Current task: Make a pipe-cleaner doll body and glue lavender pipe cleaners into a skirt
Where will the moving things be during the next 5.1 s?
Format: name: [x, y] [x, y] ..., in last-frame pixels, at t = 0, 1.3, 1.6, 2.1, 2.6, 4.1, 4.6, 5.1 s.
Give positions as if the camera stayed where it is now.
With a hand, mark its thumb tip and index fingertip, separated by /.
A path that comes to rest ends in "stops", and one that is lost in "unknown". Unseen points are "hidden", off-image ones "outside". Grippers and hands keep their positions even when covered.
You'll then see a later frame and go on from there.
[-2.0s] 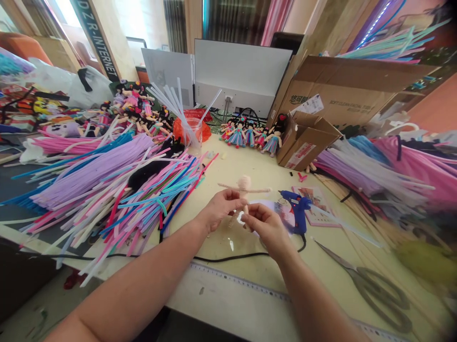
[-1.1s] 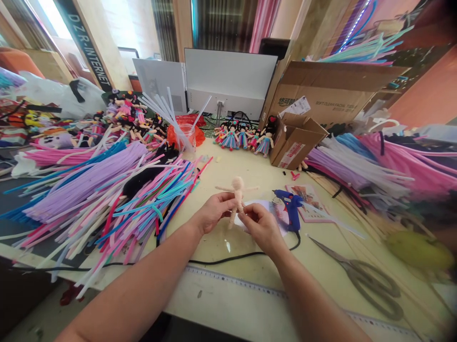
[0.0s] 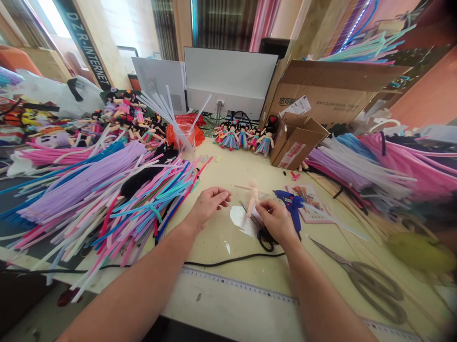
beige pipe-cleaner doll body: [253, 198] [218, 195] [224, 208] stops
small black-handled scissors: [261, 233] [261, 229] [265, 221] [265, 222] [261, 220] [262, 225] [264, 228] [265, 230]
left hand: [229, 193]/[230, 196] [217, 196]/[214, 196] [241, 195]/[241, 202] [262, 199]/[253, 204] [261, 198]/[252, 202] [252, 193]/[247, 191] [244, 195]/[242, 195] [241, 196]/[241, 199]
right hand: [256, 205]/[257, 210] [270, 237]/[262, 230] [267, 230]/[259, 219] [268, 222]/[248, 217] [265, 219]/[250, 221] [275, 231]/[247, 229] [268, 237]/[253, 235] [263, 238]/[255, 236]

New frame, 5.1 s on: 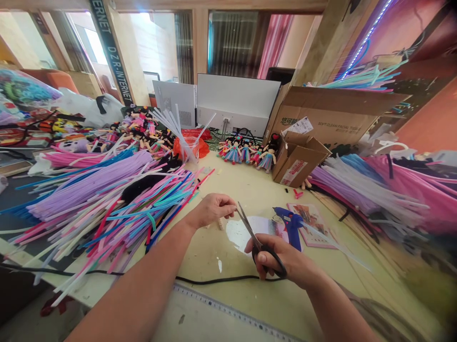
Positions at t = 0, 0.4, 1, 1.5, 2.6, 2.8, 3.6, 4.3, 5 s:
small black-handled scissors: [258, 247] [257, 246] [260, 244] [257, 241] [256, 217] [256, 217] [250, 231] stops
left hand: [237, 209]/[237, 213] [234, 208]/[236, 214] [235, 208]/[238, 209] [231, 199]/[231, 200] [238, 201]/[236, 202] [237, 200]/[235, 202] [233, 201]/[232, 201] [237, 198]/[233, 200] [232, 193]/[229, 197]
right hand: [255, 255]/[249, 254] [252, 254]/[249, 255] [266, 249]/[251, 252] [256, 251]/[246, 246] [261, 232]/[258, 210] [261, 232]/[258, 210] [251, 238]/[245, 221] [249, 236]/[241, 224] [249, 233]/[242, 222]

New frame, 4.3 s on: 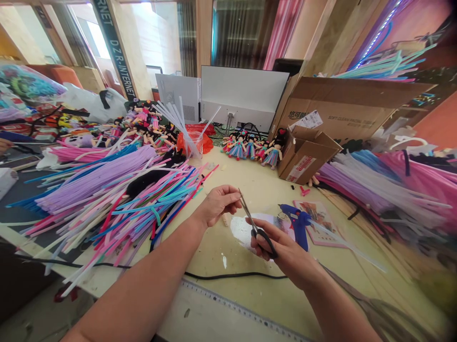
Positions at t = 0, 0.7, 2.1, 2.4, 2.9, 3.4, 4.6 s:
small black-handled scissors: [256, 230] [256, 228] [261, 216] [258, 217] [256, 221] [262, 219] [249, 223]
left hand: [243, 194]/[239, 197] [238, 189]/[234, 193] [226, 192]/[226, 194] [231, 197]/[230, 200] [228, 204]/[227, 206] [220, 198]/[219, 200] [317, 130]/[312, 132]
right hand: [255, 233]/[246, 220] [256, 230]/[248, 218] [267, 230]/[262, 210] [268, 231]/[261, 211] [265, 233]/[258, 213] [267, 233]/[261, 214] [253, 236]/[249, 220]

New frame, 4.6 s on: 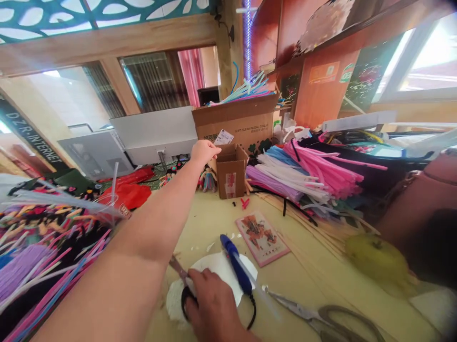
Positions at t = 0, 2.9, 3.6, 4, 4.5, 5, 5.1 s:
beige pipe-cleaner doll body: hidden [144, 284] [151, 277] [155, 274] stops
small black-handled scissors: [186, 283] [260, 271] stops
bunch of beige pipe cleaners: [307, 233] [307, 233] [307, 233] [319, 251] [313, 239] [286, 225] [286, 225]
left hand: [219, 151]/[217, 154] [160, 267]/[158, 272] [161, 266]/[158, 269] [161, 263]/[158, 266] [161, 265]/[159, 267] stops
right hand: [194, 301]/[188, 277] [260, 260]/[266, 253] [274, 255]/[271, 245] [341, 278]/[341, 263] [324, 269]/[326, 258] [294, 240]/[295, 229] [293, 238]/[294, 227]

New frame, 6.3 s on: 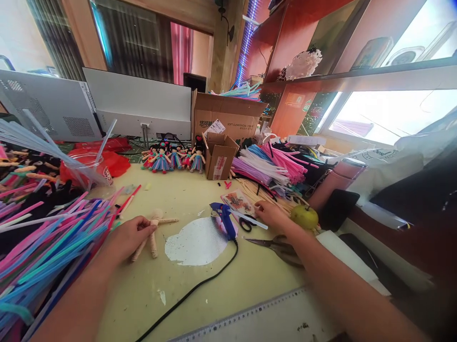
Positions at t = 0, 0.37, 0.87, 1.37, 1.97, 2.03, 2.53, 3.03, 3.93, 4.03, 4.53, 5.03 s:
small black-handled scissors: [245, 222] [245, 222] [245, 222] [244, 224] [265, 215] [266, 215] [271, 218] [277, 222] stops
large grey-handled scissors: [277, 247] [276, 246] [299, 250] [306, 247] stops
right hand: [254, 211]/[254, 206] [273, 252]/[271, 244] [269, 227]/[266, 223] [246, 224]/[242, 218] [267, 217]/[264, 211] [269, 218]/[267, 211] [247, 227]/[245, 205] unknown

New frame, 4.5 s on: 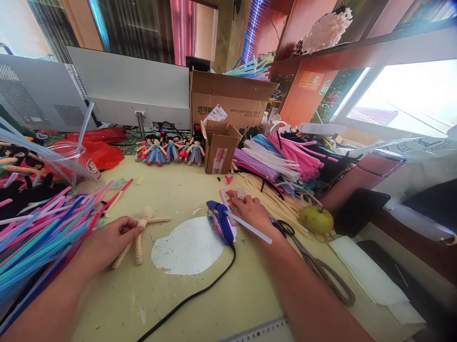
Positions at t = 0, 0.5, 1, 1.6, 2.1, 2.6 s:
right hand: [231, 211]/[232, 202] [226, 209]/[228, 196] [232, 203]/[238, 200] [242, 208]/[239, 205] [245, 203]/[240, 191] [226, 198]/[221, 192]

